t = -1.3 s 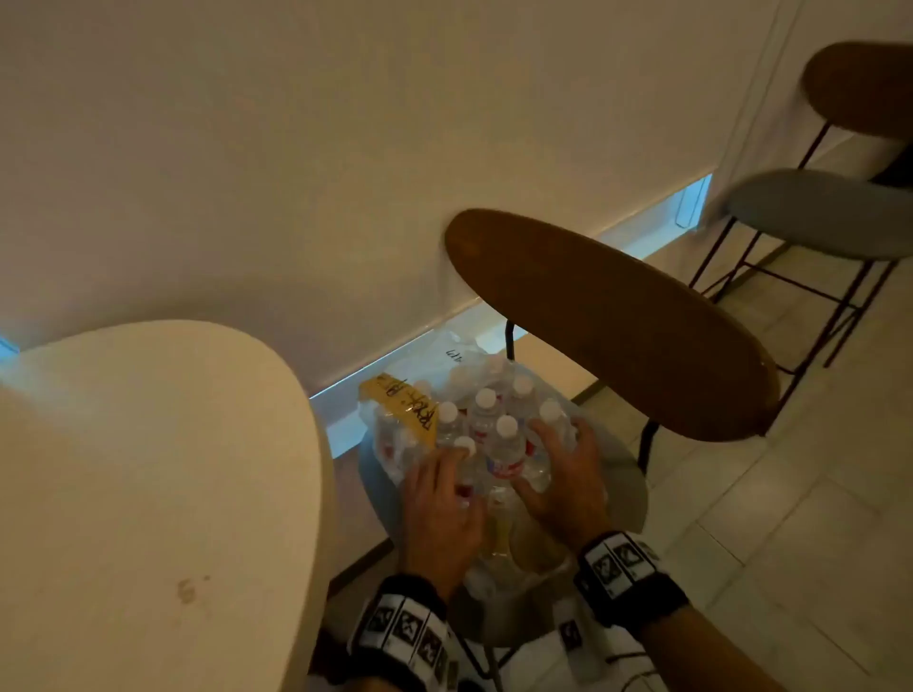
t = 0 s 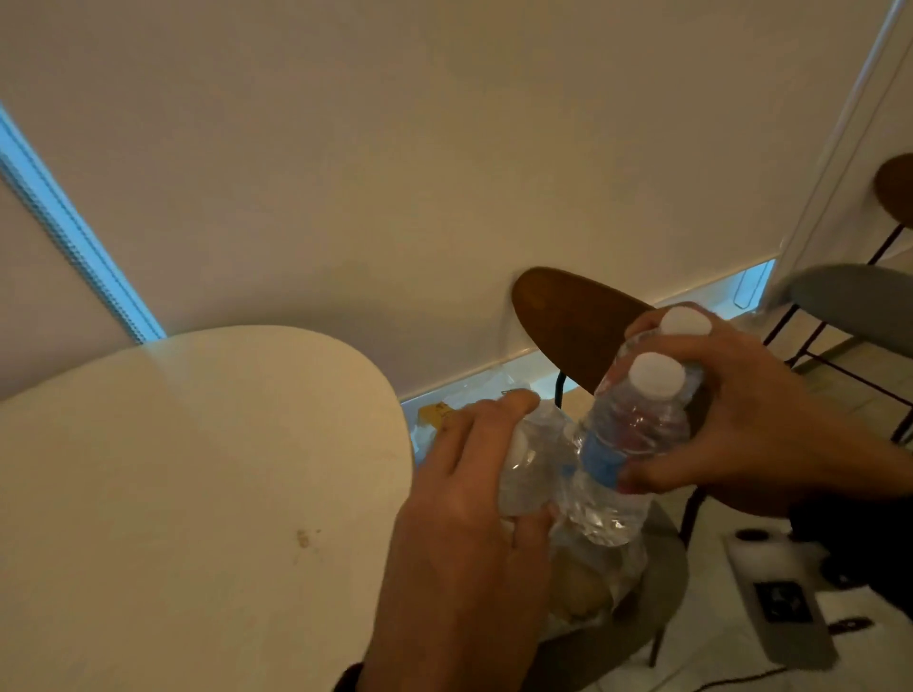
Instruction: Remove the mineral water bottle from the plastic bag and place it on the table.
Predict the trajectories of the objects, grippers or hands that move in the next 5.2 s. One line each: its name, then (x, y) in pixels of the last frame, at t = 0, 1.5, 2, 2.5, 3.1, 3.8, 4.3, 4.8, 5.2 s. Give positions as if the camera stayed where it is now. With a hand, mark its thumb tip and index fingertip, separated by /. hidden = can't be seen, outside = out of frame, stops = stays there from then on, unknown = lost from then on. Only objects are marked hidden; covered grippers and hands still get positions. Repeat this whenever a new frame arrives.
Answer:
clear water bottle with red and blue label: (531, 459) outside outside stops
clear water bottle with red and blue label: (628, 449) outside outside stops
clear water bottle with red and blue label: (668, 347) outside outside stops
clear water bottle with red and blue label: hidden hidden hidden hidden hidden (561, 476) (437, 421) outside outside
clear water bottle with red and blue label: hidden hidden hidden hidden hidden (608, 456) (526, 305) (8, 470) outside
left hand: (557, 476)/(522, 418) outside unknown
right hand: (622, 482)/(613, 385) outside outside (508, 472)/(521, 450) (546, 465)/(572, 437) (582, 477)/(600, 440) (502, 337)/(513, 216) outside outside

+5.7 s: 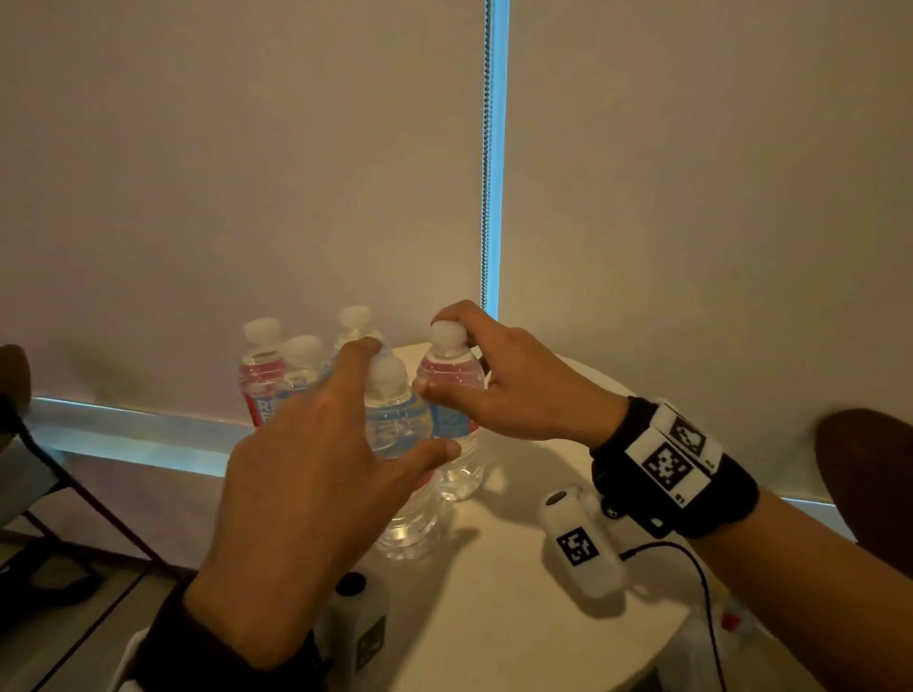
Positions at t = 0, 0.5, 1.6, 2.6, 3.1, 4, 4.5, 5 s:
clear water bottle with red and blue label: (399, 454) (415, 440) stops
clear water bottle with red and blue label: (452, 407) (515, 359) stops
clear water bottle with red and blue label: hidden hidden hidden (806, 648) (807, 539) (503, 435) (489, 439) (489, 439)
clear water bottle with red and blue label: hidden hidden hidden (910, 676) outside (543, 397) (539, 382) (539, 382)
left hand: (476, 438)/(397, 335) outside/(804, 631) (812, 607)/(743, 558) (864, 646)/(887, 611) outside (563, 390)/(526, 306) (698, 447)/(610, 336) outside/(831, 677)
right hand: (416, 383)/(432, 331) (836, 510)/(843, 475) (792, 592)/(812, 581) (870, 675)/outside outside (521, 367)/(531, 336) (698, 356)/(689, 329) (823, 673)/(818, 659)

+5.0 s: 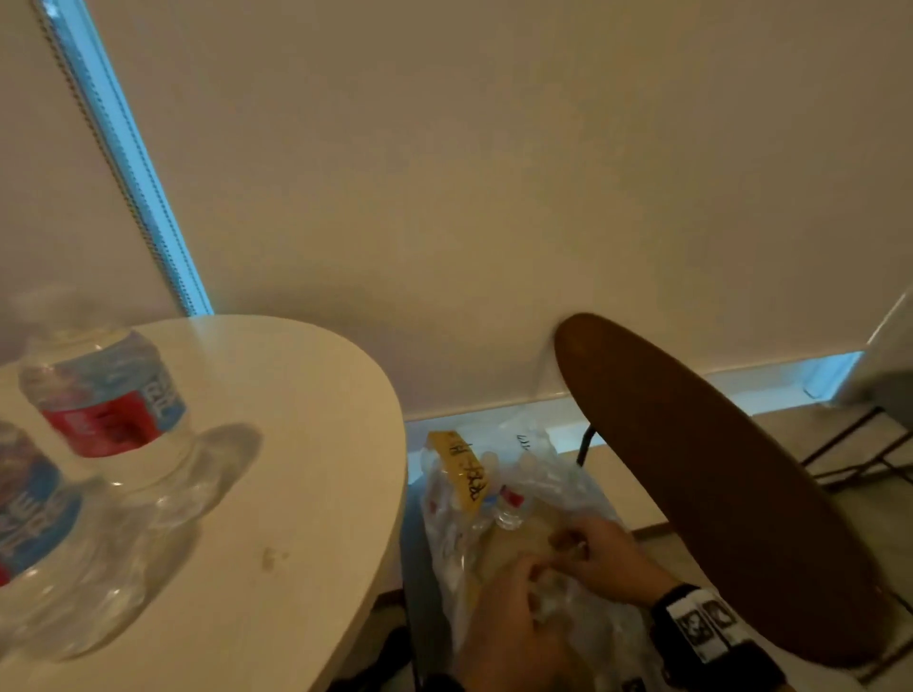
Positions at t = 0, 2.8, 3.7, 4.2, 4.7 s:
clear water bottle with red and blue label: hidden (232, 528) (86, 542) (109, 503) (109, 503)
clear water bottle with red and blue label: hidden (406, 384) (229, 397) (238, 377) (238, 377)
left hand: (562, 620)/(550, 566) (189, 595)/(132, 489) (46, 568)/outside (187, 555)/outside unknown
right hand: (550, 560)/(548, 548) (388, 286)/(384, 274) (155, 306)/(173, 297) (148, 334)/(198, 235) (541, 489)/(548, 481)

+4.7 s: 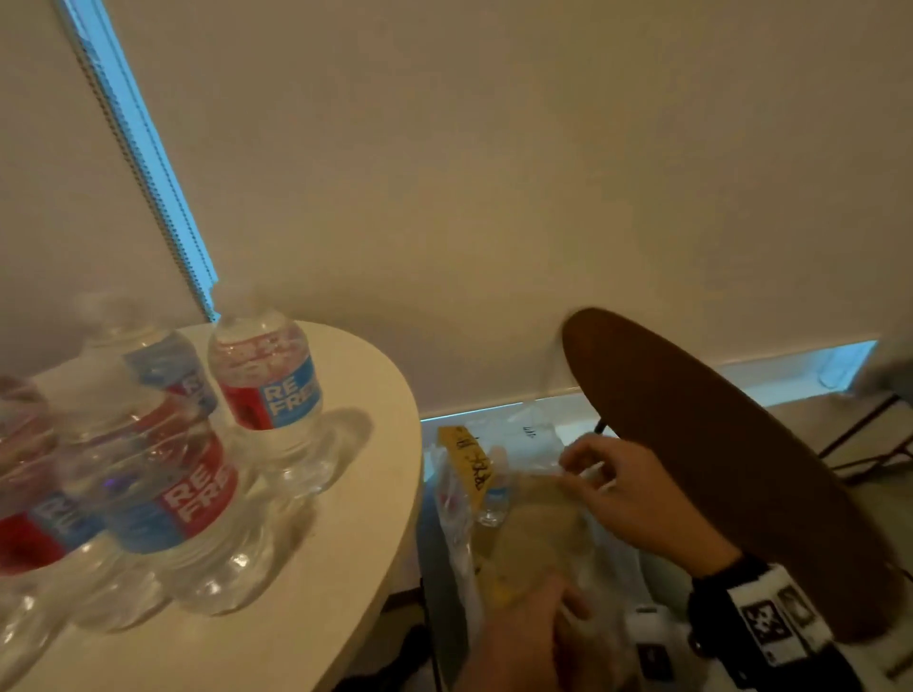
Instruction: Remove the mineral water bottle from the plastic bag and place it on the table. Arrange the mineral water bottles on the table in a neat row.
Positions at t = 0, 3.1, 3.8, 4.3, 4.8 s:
clear water bottle with red and blue label: hidden hidden outside (7, 292) (30, 296)
clear water bottle with red and blue label: hidden hidden outside (55, 277) (61, 285)

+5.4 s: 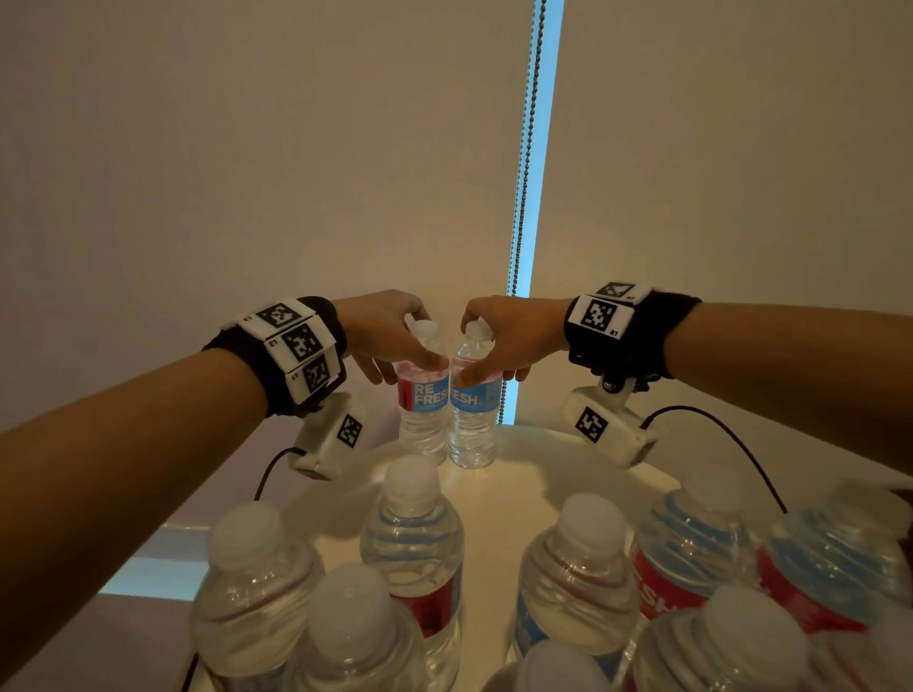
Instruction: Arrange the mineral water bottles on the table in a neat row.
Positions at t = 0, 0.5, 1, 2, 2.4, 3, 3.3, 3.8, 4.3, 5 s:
clear water bottle with red and blue label: (250, 599) (250, 599) (250, 599) (428, 364) (548, 390) (558, 395) (560, 395) (560, 406) stops
clear water bottle with red and blue label: (692, 554) (692, 554) (692, 554) (692, 554) (692, 554) (692, 554) (692, 554) (692, 554) (692, 554) (713, 537)
clear water bottle with red and blue label: (832, 559) (832, 559) (832, 559) (755, 358) (642, 384) (588, 400) stops
clear water bottle with red and blue label: (424, 392) (442, 402) stops
left hand: (444, 364)/(429, 338) (373, 339)/(371, 318) (234, 639)/(284, 479) (431, 365)/(425, 279) (547, 388)/(556, 335) (562, 396)/(561, 345) (558, 395)/(556, 344) (543, 373)/(545, 294) (489, 408)/(498, 337) (436, 575)/(480, 490)
right hand: (457, 380)/(469, 340) (644, 208)/(615, 202) outside/(817, 474) (761, 376)/(755, 274) (635, 372)/(634, 309) (576, 390)/(577, 335) (575, 389)/(573, 334) (591, 387)/(598, 314) (797, 407)/(740, 345) (747, 620)/(677, 491)

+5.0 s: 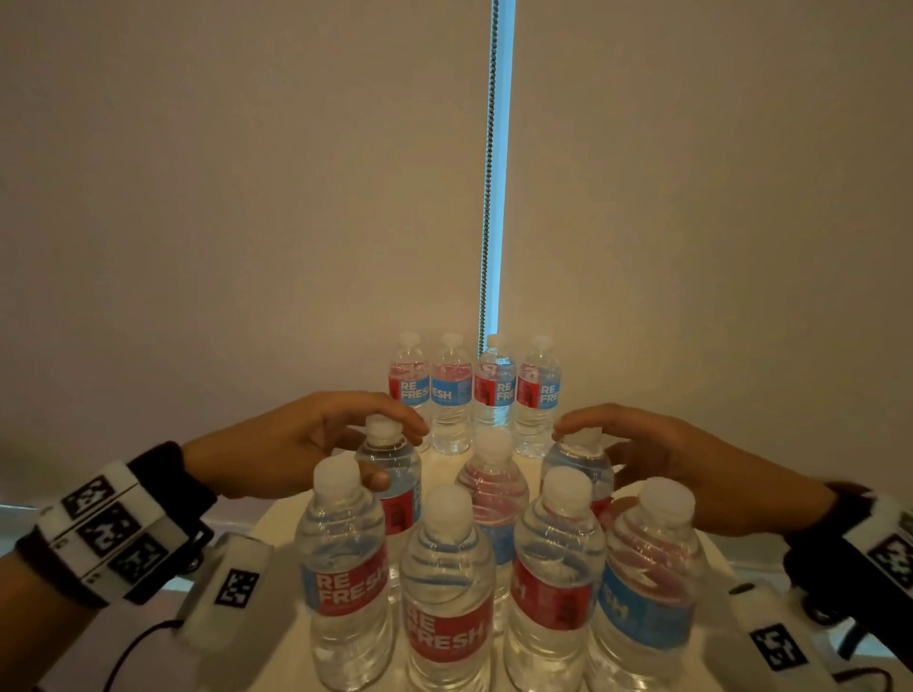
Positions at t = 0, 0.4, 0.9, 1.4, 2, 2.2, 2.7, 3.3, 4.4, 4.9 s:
clear water bottle with red and blue label: (344, 571) (344, 571) (344, 571) (344, 571) (344, 571) (344, 571) (344, 571) (337, 565) (491, 415) (491, 418)
clear water bottle with red and blue label: (389, 478) (386, 444) (402, 418) stops
clear water bottle with red and blue label: (579, 459) (548, 424) (459, 410) (448, 410) (447, 408) (455, 413) stops
clear water bottle with red and blue label: (649, 588) (649, 588) (649, 588) (649, 588) (649, 588) (649, 588) (649, 588) (645, 602) (546, 419) (542, 419)
left hand: (397, 481)/(429, 431) (397, 411)/(416, 379) (422, 374)/(424, 351) (426, 377)/(426, 349) (414, 374)/(395, 342) (373, 361)/(363, 339) (360, 645)/(387, 430) (346, 593)/(388, 487) (525, 406)/(514, 355) (526, 405)/(510, 349)
right hand: (596, 508)/(555, 429) (557, 442)/(534, 376) (458, 399)/(450, 350) (440, 403)/(432, 353) (451, 400)/(453, 330) (542, 349)/(530, 315) (719, 646)/(678, 428) (666, 667)/(641, 487) (532, 423)/(540, 348) (522, 420)/(539, 342)

